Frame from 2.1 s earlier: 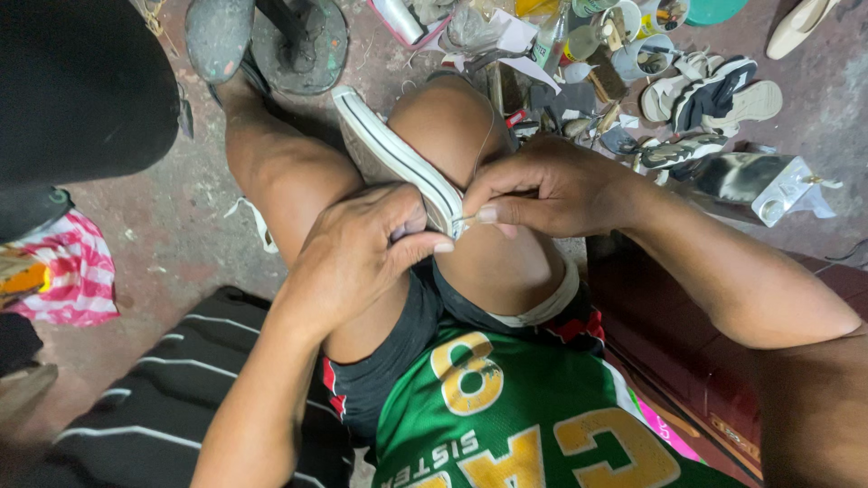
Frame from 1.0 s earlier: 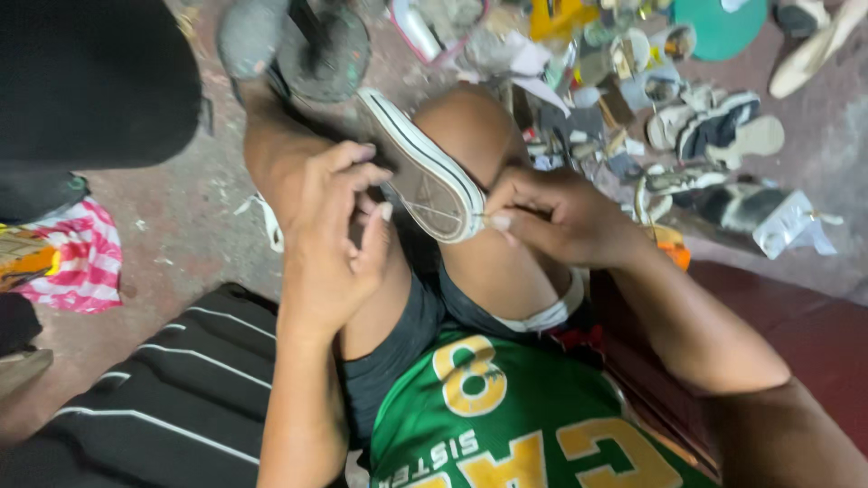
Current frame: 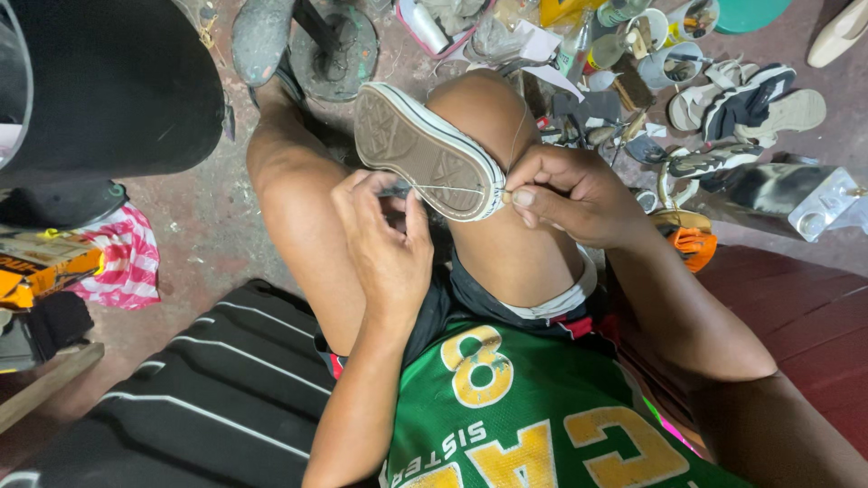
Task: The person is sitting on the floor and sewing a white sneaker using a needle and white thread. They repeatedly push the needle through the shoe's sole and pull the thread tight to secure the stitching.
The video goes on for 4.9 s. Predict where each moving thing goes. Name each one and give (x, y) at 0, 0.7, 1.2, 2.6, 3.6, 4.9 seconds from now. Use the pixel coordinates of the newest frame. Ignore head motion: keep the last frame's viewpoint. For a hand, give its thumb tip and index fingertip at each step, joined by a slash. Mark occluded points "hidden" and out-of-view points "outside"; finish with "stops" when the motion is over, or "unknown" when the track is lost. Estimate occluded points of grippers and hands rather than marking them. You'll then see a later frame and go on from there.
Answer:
white sneaker: (429, 152) (430, 152) (411, 158) (395, 172) (390, 178) (381, 170)
sewing needle (awl) with handle: (511, 197) (518, 208) (495, 213) (440, 232) (441, 229) (466, 226)
white thread: (441, 188) (408, 222) (430, 214) (470, 165) (463, 167) (447, 173)
left hand: (412, 195)/(393, 177) (336, 264)/(323, 260) (419, 223)/(407, 210) (392, 239)/(395, 229) (408, 235)/(395, 217) (448, 240)/(426, 209)
right hand: (517, 193)/(512, 200) (503, 211)/(495, 203) (477, 217)/(471, 207) (448, 240)/(448, 229) (431, 245)/(468, 227) (477, 230)/(528, 220)

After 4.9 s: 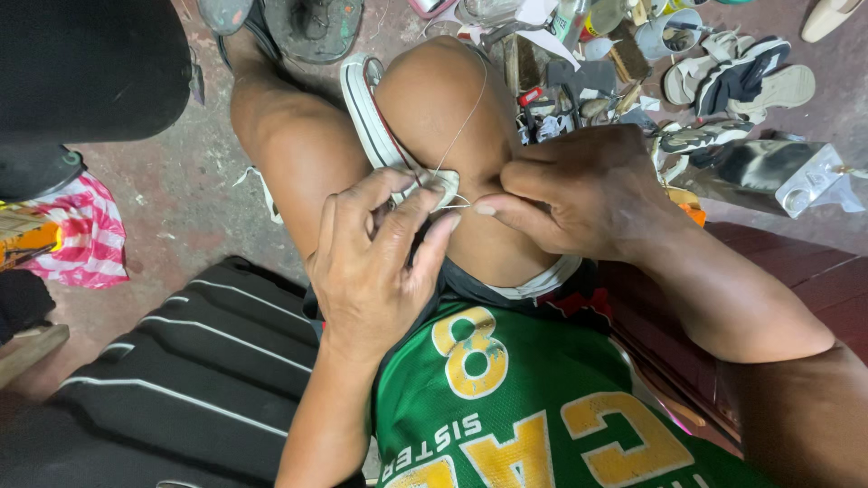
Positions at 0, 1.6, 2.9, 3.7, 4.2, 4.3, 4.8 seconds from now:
white sneaker: (384, 140) (383, 149) (381, 151) (392, 141) (401, 135) (402, 135) (390, 137)
white thread: (450, 146) (478, 160) (443, 144) (463, 195) (466, 189) (448, 196) (400, 206)
left hand: (454, 219)/(434, 184) (452, 248)/(345, 135) (371, 239)/(336, 179) (383, 211)/(376, 200) (407, 204)/(391, 189) (399, 211)/(384, 197) (351, 222)/(347, 210)
right hand: (484, 209)/(538, 198) outside (450, 244)/(419, 190) (425, 225)/(420, 166) (431, 224)/(427, 167) (426, 223)/(424, 164) (413, 228)/(404, 179)

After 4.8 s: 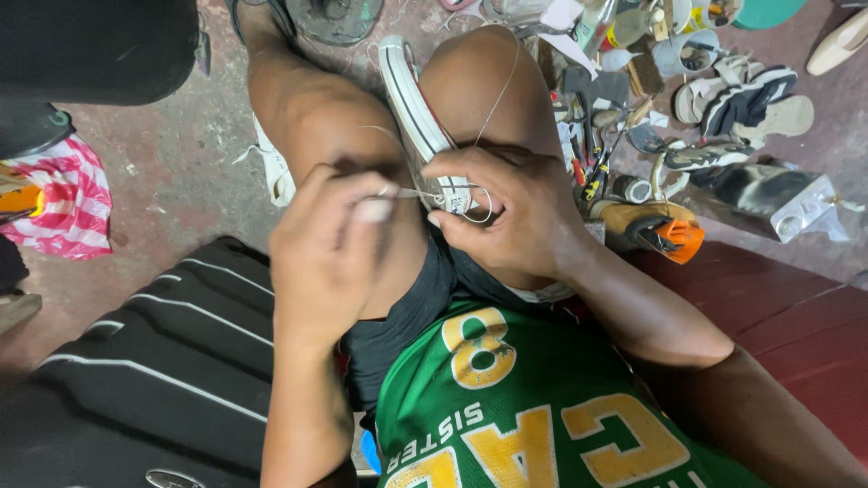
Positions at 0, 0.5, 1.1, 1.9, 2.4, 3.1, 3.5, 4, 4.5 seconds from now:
white sneaker: (420, 122) (417, 115) (415, 133) (417, 131) (427, 127) (428, 127) (436, 137) (439, 131) (438, 127)
sewing needle (awl) with handle: hidden hidden hidden hidden (530, 189) (507, 142) (523, 154) (519, 189) (502, 200)
white thread: (427, 194) (359, 208) (400, 205) (397, 205) (366, 120) (372, 110) (474, 116) (517, 126) (515, 127)
left hand: (380, 207)/(375, 194) (283, 211)/(245, 255) (413, 210)/(393, 187) (324, 209)/(347, 226) (436, 218)/(387, 214) (468, 190)/(424, 147) (486, 215)/(444, 189) (480, 236)/(439, 192) (479, 235)/(431, 202)
right hand: (434, 218)/(432, 167) (427, 214)/(422, 174) (500, 254)/(468, 137) (459, 219)/(468, 143) (514, 161)/(518, 192) (490, 133)/(496, 160) (517, 170)/(521, 193) (545, 210)/(524, 190) (522, 218)/(494, 202)

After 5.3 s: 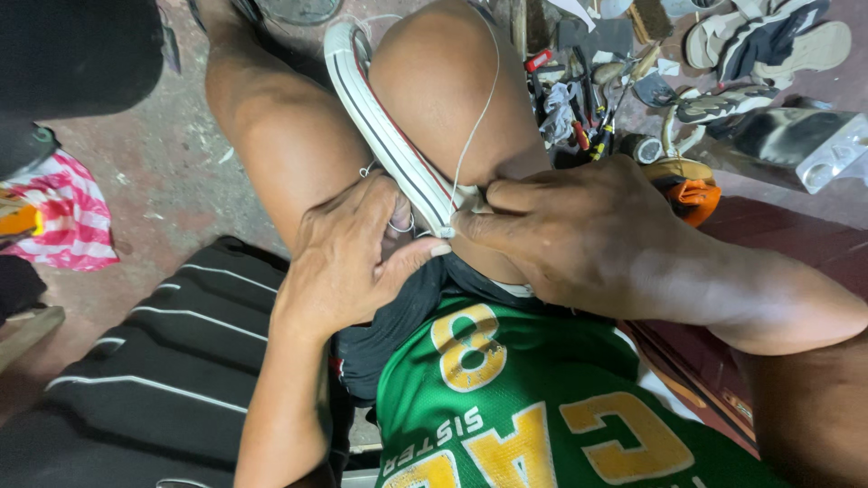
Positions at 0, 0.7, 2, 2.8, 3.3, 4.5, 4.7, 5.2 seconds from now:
sewing needle (awl) with handle: (472, 203) (465, 214) hidden hidden hidden (469, 184) (482, 185) (463, 197)
white thread: (475, 129) (466, 131) (473, 117) (483, 116) (337, 234) (323, 215) (323, 213) (322, 208)
left hand: (447, 244)/(408, 205) (444, 242)/(391, 207) (446, 234)/(386, 208) (442, 233)/(401, 198) (237, 251)/(199, 244) (441, 243)/(395, 233) (434, 240)/(396, 231) (434, 239)/(396, 231)
right hand: (507, 240)/(462, 220) (486, 216)/(466, 204) (449, 217)/(478, 194) (454, 192)/(476, 191) (467, 192)/(482, 188) (487, 185)/(555, 159) (506, 192)/(496, 176) (500, 221)/(454, 204)

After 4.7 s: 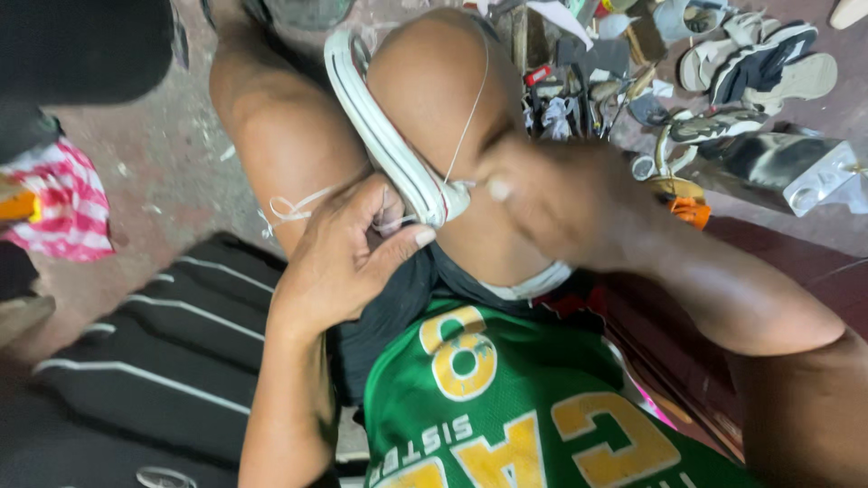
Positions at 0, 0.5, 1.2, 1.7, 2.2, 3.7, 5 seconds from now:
white sneaker: (388, 138) (383, 127) (377, 128) (371, 133) (369, 134) (386, 136) (380, 138)
sewing needle (awl) with handle: (475, 183) (455, 192) (460, 193) hidden hidden hidden (470, 196)
white thread: (319, 201) (318, 196) (309, 199) (300, 204) (299, 208) (400, 212) (439, 150)
left hand: (426, 233)/(389, 223) (425, 233)/(389, 223) (426, 229)/(406, 205) (422, 225)/(406, 198) (419, 223)/(405, 197) (394, 217)/(380, 190) (443, 226)/(407, 190)
right hand: (497, 190)/(489, 176) (490, 218)/(447, 198) (499, 239)/(451, 199) (465, 206)/(457, 203) (462, 204)/(450, 204) (463, 203)/(460, 191) (490, 203)/(541, 181)

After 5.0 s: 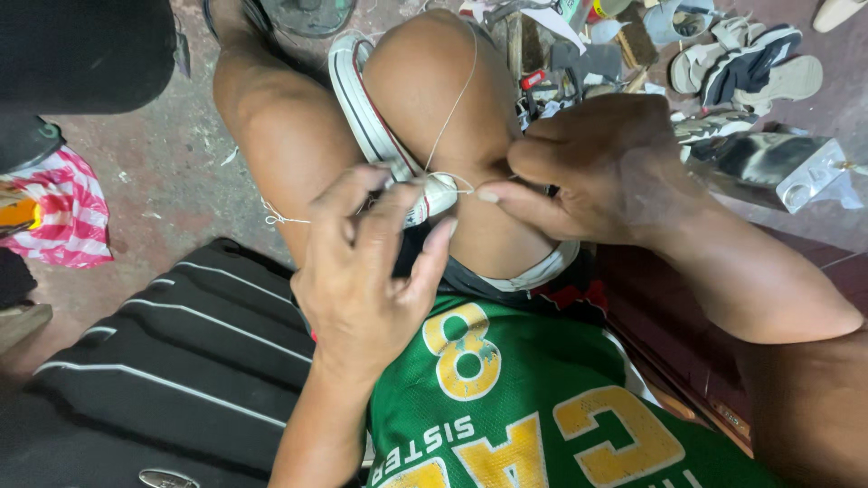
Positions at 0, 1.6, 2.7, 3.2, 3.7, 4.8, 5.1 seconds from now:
white sneaker: (382, 136) (384, 138) (378, 124) (377, 123) (383, 139) (383, 130) (381, 115)
sewing needle (awl) with handle: (475, 192) hidden hidden hidden hidden (511, 176) (454, 128)
white thread: (442, 146) (460, 151) (391, 206) (340, 226) (365, 215) (465, 201) (381, 220)
left hand: (447, 224)/(411, 187) (459, 243)/(348, 117) (334, 225)/(337, 221) (265, 236)/(233, 281) (363, 235)/(335, 194) (404, 222)/(372, 218) (422, 232)/(366, 226)

